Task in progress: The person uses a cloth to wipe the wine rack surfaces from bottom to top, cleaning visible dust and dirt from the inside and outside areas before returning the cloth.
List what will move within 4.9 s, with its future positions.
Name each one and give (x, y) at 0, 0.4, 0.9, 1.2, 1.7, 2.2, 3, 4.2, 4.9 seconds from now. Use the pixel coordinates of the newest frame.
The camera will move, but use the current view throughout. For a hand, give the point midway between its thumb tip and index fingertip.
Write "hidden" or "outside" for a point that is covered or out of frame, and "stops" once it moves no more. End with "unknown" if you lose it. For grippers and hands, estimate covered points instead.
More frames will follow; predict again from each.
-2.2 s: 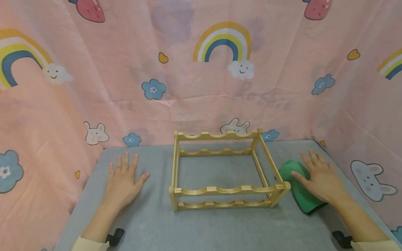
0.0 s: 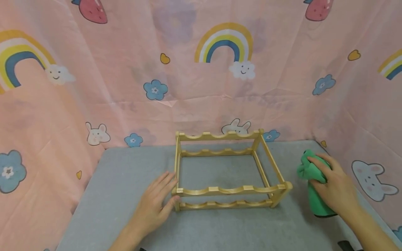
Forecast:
green cloth: (317, 183) (312, 192) (299, 207) (287, 217) (279, 216) (266, 215) (253, 216) (207, 217) (238, 213)
right hand: (312, 165) (310, 179) (295, 206) (283, 219) (270, 212) (254, 209) (237, 212) (196, 222) (227, 216)

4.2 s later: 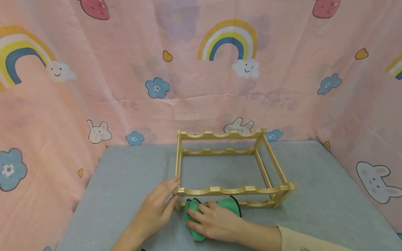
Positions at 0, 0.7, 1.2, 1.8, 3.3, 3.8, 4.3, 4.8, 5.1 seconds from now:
green cloth: (209, 217) (241, 214) (260, 214) (287, 217) (272, 206) (250, 208) (223, 206) (206, 209) (223, 207)
right hand: (198, 222) (229, 216) (252, 216) (279, 217) (263, 210) (241, 210) (211, 209) (195, 211) (214, 208)

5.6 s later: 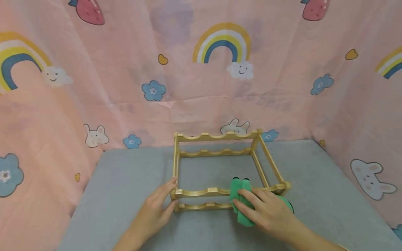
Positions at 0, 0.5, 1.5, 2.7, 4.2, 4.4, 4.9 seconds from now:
green cloth: (254, 204) (283, 201) (248, 156) (204, 160) (219, 158) (212, 158) (196, 162)
left hand: (184, 192) (184, 194) (182, 201) stops
right hand: (243, 204) (272, 199) (244, 156) (199, 164) (215, 158) (209, 159) (192, 164)

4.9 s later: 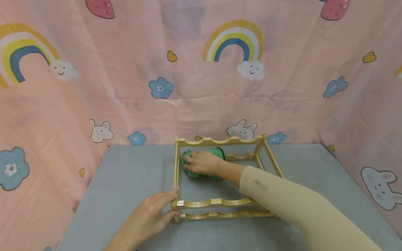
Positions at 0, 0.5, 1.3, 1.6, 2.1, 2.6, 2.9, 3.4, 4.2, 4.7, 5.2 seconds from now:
green cloth: (201, 162) (202, 167) (206, 152) (216, 151) (233, 147) (246, 147) (237, 148) (212, 145) (218, 143) (246, 143) (257, 147)
right hand: (197, 164) (195, 166) (199, 153) (210, 153) (228, 149) (241, 151) (231, 148) (206, 147) (213, 147) (237, 149) (253, 145)

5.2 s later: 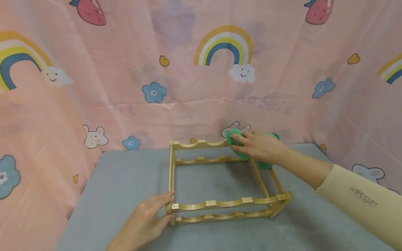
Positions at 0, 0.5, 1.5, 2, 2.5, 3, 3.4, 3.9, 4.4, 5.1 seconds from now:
green cloth: (250, 148) (281, 146) (326, 177) (325, 183) (321, 185) (321, 186) (322, 185) (323, 184) stops
wooden wine rack: (223, 181) (223, 181) (218, 178) (216, 177) (216, 177) (216, 177) (217, 179) (225, 184) (235, 187) (219, 185)
left hand: (181, 207) (181, 208) (170, 184) (206, 186) (269, 207) (275, 211) (273, 217) (273, 235) outside (214, 238)
right hand: (246, 146) (277, 144) (320, 171) (318, 177) (314, 178) (315, 179) (315, 179) (316, 177) (312, 174) (319, 178)

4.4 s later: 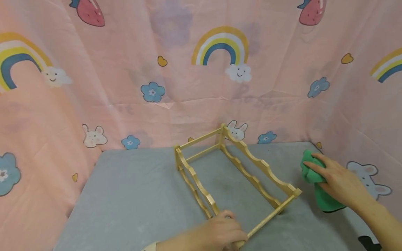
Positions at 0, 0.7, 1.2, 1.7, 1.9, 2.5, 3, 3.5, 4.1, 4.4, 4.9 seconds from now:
green cloth: (320, 181) (320, 182) (316, 184) (311, 188) (310, 192) (296, 225) (274, 231) (264, 231) (236, 234) (224, 234) (236, 233)
wooden wine rack: (232, 184) (216, 181) (220, 178) stops
left hand: (252, 250) (211, 232) (201, 221) (202, 215) stops
right hand: (307, 171) (314, 174) (306, 175) (308, 182) (307, 189) (292, 238) (268, 250) (252, 246) (222, 244) (209, 246) (221, 243)

